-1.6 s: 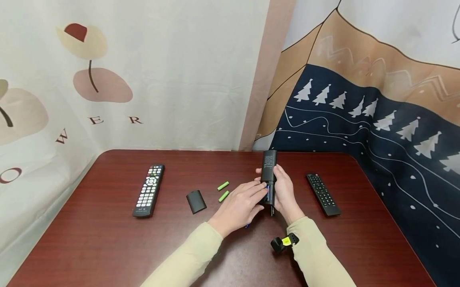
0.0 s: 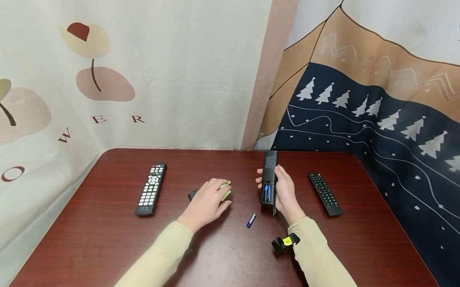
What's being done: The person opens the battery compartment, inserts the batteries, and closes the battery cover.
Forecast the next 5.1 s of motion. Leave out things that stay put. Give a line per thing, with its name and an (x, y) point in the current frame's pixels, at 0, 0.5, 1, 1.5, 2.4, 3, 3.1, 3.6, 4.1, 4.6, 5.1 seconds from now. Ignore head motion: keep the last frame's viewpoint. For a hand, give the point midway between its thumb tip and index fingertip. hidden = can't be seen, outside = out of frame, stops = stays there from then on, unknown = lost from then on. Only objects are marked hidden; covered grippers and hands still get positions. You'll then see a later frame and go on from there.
black remote with dark buttons: (269, 177) (269, 177) (268, 177) (266, 178) (263, 179) (262, 179) (262, 179) (261, 179) (259, 179) (256, 180) (255, 180)
wide black battery cover: (193, 196) (198, 199) (202, 201) (203, 200) (223, 194) (234, 196) (236, 196) (244, 199) (250, 200) (254, 200) (255, 200)
left hand: (224, 196) (210, 199) (202, 200) (200, 200) (221, 194) (232, 198) (234, 198) (241, 203) (248, 204) (252, 205) (253, 204)
right hand: (266, 164) (266, 164) (265, 165) (264, 165) (260, 166) (258, 166) (258, 166) (259, 166) (254, 166) stops

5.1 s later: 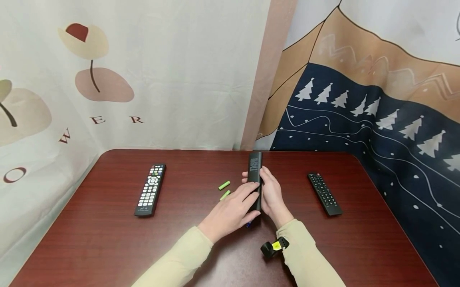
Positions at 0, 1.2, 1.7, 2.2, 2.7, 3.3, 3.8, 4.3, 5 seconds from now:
black remote with dark buttons: (254, 180) (255, 179) (257, 180) (260, 182) (266, 182) (275, 182) (283, 183) (287, 184) (291, 184)
left hand: (252, 204) (251, 203) (251, 205) (245, 203) (233, 197) (221, 193) (212, 191) (201, 187) (181, 183)
right hand: (251, 166) (252, 166) (253, 168) (255, 168) (260, 167) (268, 169) (276, 169) (280, 171) (285, 172)

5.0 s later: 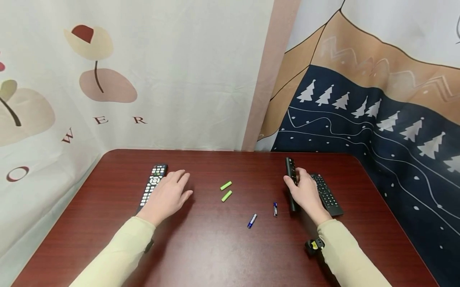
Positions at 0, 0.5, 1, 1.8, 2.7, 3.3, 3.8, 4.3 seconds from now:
black remote with dark buttons: (292, 184) (294, 186) (295, 188) (296, 191) stops
black remote with white buttons: (152, 189) (152, 189) (152, 189) (152, 189) (154, 190) (157, 190) (162, 188) (170, 185)
left hand: (183, 183) (171, 181) (163, 182) (156, 182) (154, 182) (153, 181) (156, 177) (165, 173)
right hand: (286, 173) (287, 175) (287, 179) (288, 183) (288, 185) (289, 183) (288, 182) (283, 180)

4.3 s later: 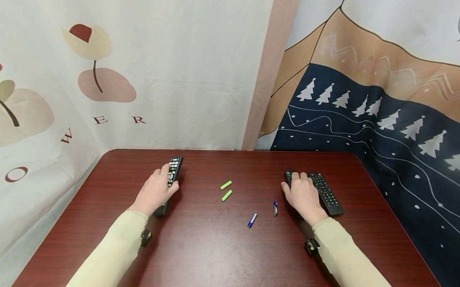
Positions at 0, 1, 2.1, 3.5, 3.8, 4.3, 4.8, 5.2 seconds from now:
black remote with white buttons: (170, 185) (187, 177) (199, 178) (220, 183) (221, 184) (221, 185) (225, 186) (226, 187)
left hand: (165, 173) (182, 167) (190, 164) (210, 167) (211, 168) (214, 168) (218, 171) (220, 171)
right hand: (284, 179) (261, 178) (245, 185) (221, 191) (217, 192) (216, 193) (219, 196) (221, 197)

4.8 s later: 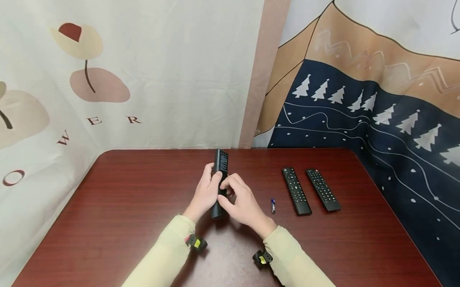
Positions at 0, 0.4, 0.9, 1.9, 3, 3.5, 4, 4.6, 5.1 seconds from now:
small black battery cover: hidden hidden hidden (225, 194) (236, 197) (245, 198) (255, 198) (268, 197) (276, 199)
right hand: (214, 193) (216, 193) (215, 193) (217, 191) (229, 190) (237, 192) (246, 193) (259, 193) (268, 196)

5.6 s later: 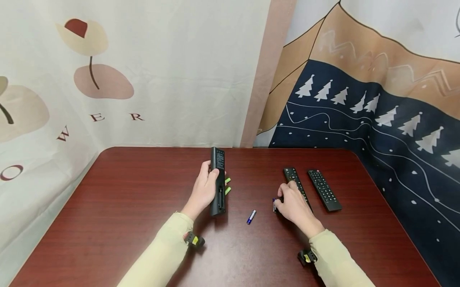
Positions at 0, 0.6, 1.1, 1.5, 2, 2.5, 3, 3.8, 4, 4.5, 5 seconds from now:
blue battery: (274, 206) (274, 206) (274, 206) (274, 206) hidden hidden hidden hidden (259, 198) (256, 197) (250, 196)
right hand: (273, 200) (274, 204) (274, 203) (270, 202) (270, 203) (271, 201) (266, 196) (255, 188) (253, 188) (248, 188) (242, 189)

